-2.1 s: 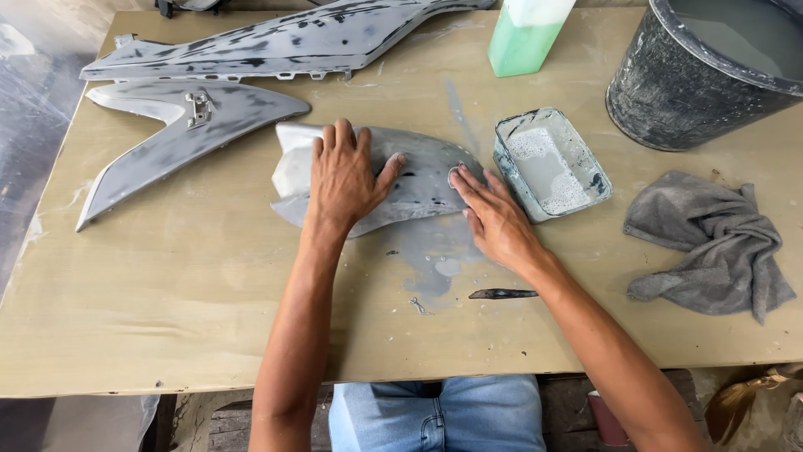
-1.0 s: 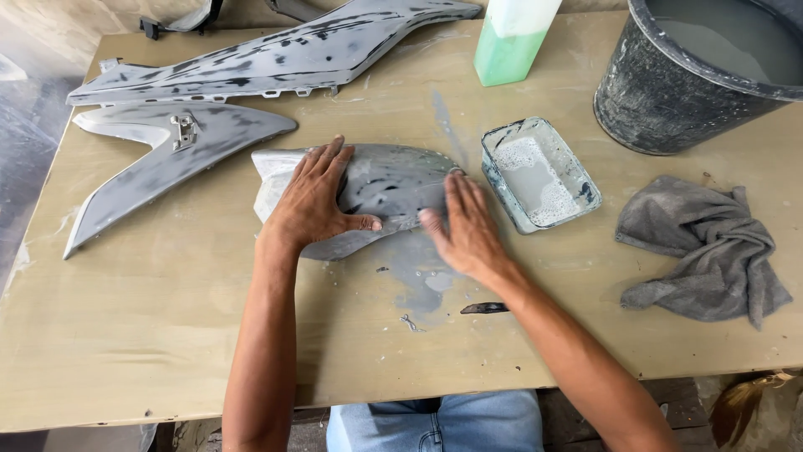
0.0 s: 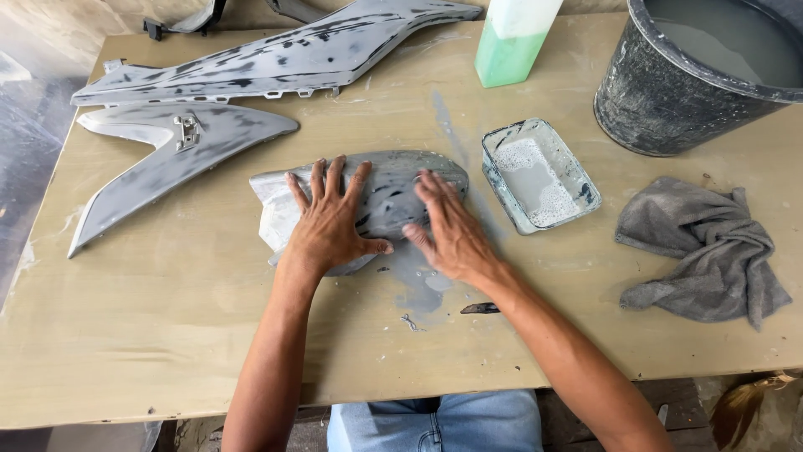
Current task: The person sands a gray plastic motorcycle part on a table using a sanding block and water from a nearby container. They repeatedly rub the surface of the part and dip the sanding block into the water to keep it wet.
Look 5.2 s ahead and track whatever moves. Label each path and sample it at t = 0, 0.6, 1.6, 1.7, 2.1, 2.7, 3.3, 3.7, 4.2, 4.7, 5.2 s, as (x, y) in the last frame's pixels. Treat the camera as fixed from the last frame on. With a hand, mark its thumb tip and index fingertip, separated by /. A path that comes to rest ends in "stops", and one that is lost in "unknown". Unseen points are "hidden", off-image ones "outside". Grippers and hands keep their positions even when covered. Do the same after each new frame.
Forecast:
gray rounded plastic motorcycle fender: (359, 206) (359, 209) (364, 240) (363, 249) (362, 251) (358, 240) (355, 234) (358, 216) (365, 208) stops
small sanding block: hidden hidden (436, 194) (422, 202) hidden hidden hidden hidden hidden hidden hidden
left hand: (390, 254)/(365, 166) (370, 168)/(349, 158) (408, 240)/(381, 178) (411, 252)/(385, 186) (403, 237)/(386, 186) (380, 223)/(385, 181) (406, 271)/(350, 194) (386, 259)/(362, 173) (394, 249)/(366, 167) (392, 256)/(375, 172) (402, 259)/(367, 165)
right hand: (405, 222)/(417, 181) (424, 217)/(434, 177) (446, 207)/(430, 191) (432, 218)/(415, 201) (439, 221)/(414, 198) (420, 233)/(423, 191) (410, 246)/(415, 193) (404, 239)/(415, 188) (394, 245)/(399, 188) (402, 247)/(402, 196) (410, 251)/(402, 202)

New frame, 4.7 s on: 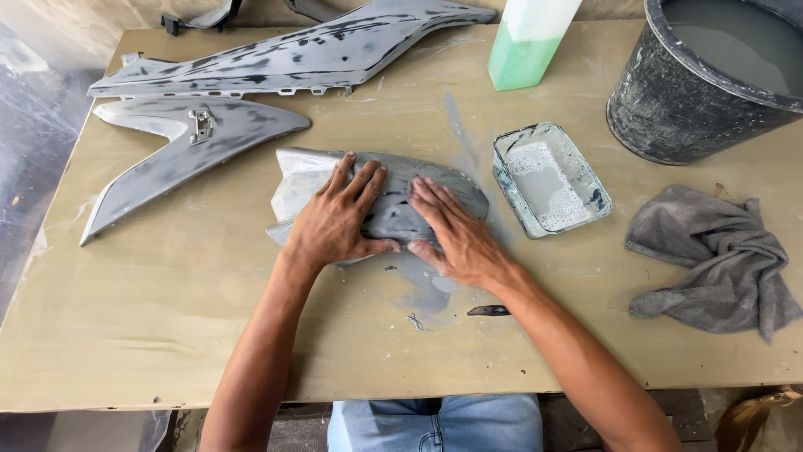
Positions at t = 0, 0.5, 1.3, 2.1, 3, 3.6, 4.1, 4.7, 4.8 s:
right hand: (410, 244)/(410, 194) (417, 249)/(410, 200) (443, 244)/(446, 193) (390, 252)/(399, 192) (453, 235)/(471, 198) (435, 217)/(465, 187) (426, 223)/(459, 190) (386, 246)/(419, 187) (383, 255)/(408, 192)

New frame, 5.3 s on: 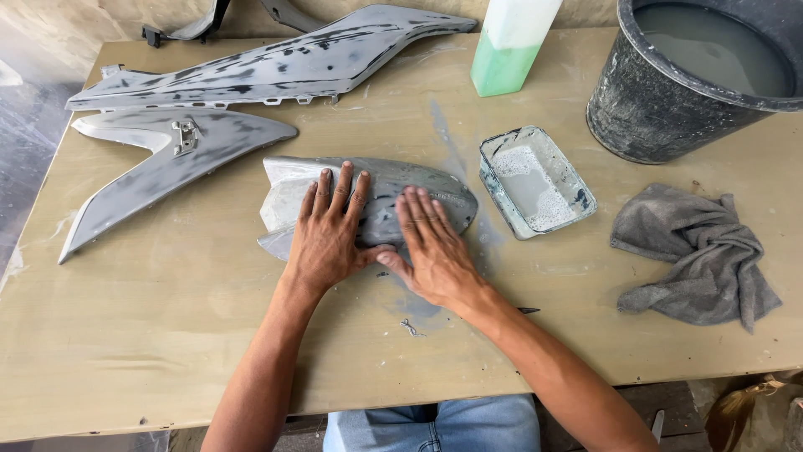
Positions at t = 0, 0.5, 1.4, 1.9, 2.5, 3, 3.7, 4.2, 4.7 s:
right hand: (380, 254)/(400, 199) (384, 265)/(405, 211) (426, 261)/(447, 217) (406, 260)/(424, 209) (388, 267)/(402, 209) (380, 280)/(395, 216) (416, 265)/(437, 215) (403, 275)/(427, 223) (395, 276)/(422, 222)

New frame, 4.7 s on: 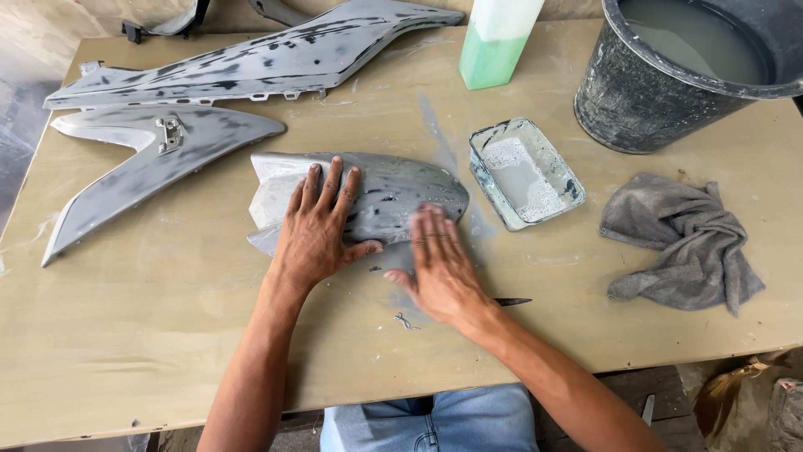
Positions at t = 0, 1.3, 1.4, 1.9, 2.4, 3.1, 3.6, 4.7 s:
left hand: (380, 252)/(356, 168) (364, 255)/(355, 166) (363, 255)/(355, 168) (368, 253)/(355, 169) (371, 249)/(351, 168) (377, 254)/(351, 168) stops
right hand: (387, 272)/(414, 217) (378, 277)/(398, 217) (379, 274)/(392, 215) (395, 247)/(419, 196) (403, 223)/(423, 182) (379, 243)/(403, 190) (370, 258)/(391, 196) (397, 241)/(426, 202)

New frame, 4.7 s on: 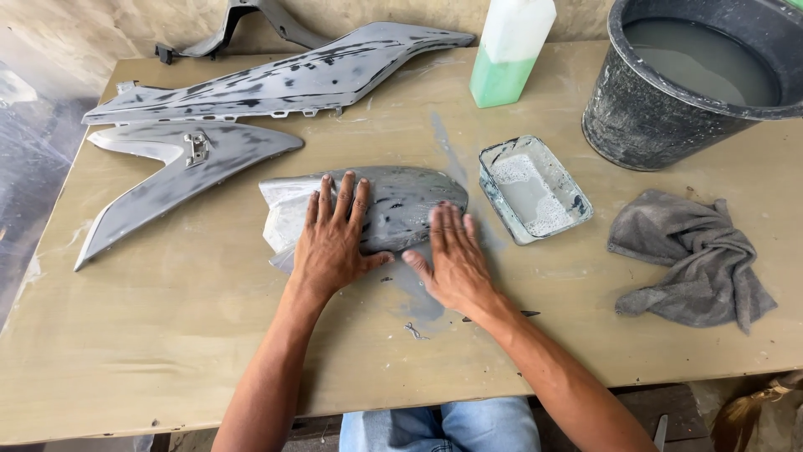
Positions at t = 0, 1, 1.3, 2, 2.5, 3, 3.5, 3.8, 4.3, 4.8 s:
left hand: (388, 262)/(362, 181) (379, 264)/(357, 181) (379, 268)/(357, 182) (384, 258)/(366, 191) (389, 266)/(361, 191) (385, 279)/(364, 189) (397, 276)/(360, 188) (401, 275)/(357, 190) (389, 274)/(360, 184) (390, 269)/(359, 181)
right hand: (408, 251)/(436, 212) (418, 245)/(450, 212) (412, 247)/(437, 209) (394, 255)/(409, 207) (423, 234)/(440, 195) (420, 231)/(443, 192) (403, 239)/(425, 191) (424, 222)/(443, 188) (428, 222)/(455, 194) (414, 236)/(444, 198)

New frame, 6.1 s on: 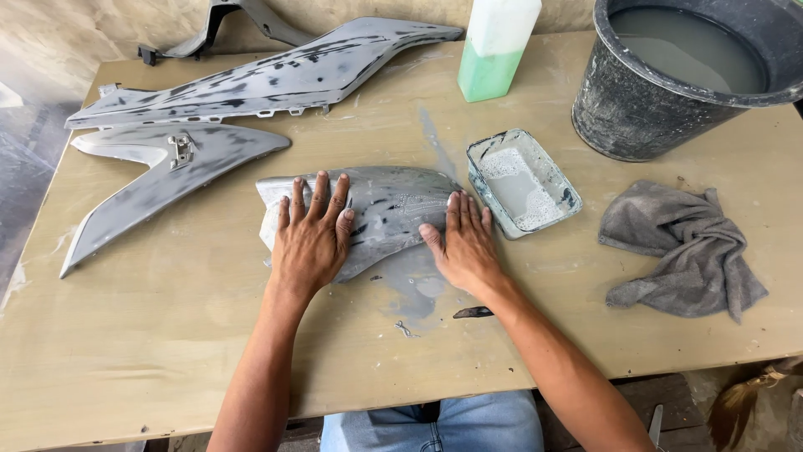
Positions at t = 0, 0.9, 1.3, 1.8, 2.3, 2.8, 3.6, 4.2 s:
right hand: (423, 224)/(454, 197) (414, 234)/(449, 200) (415, 238)/(448, 202) (412, 239)/(447, 204) (414, 242)/(447, 202) (413, 238)/(446, 202) (385, 250)/(404, 196) (418, 228)/(450, 194)

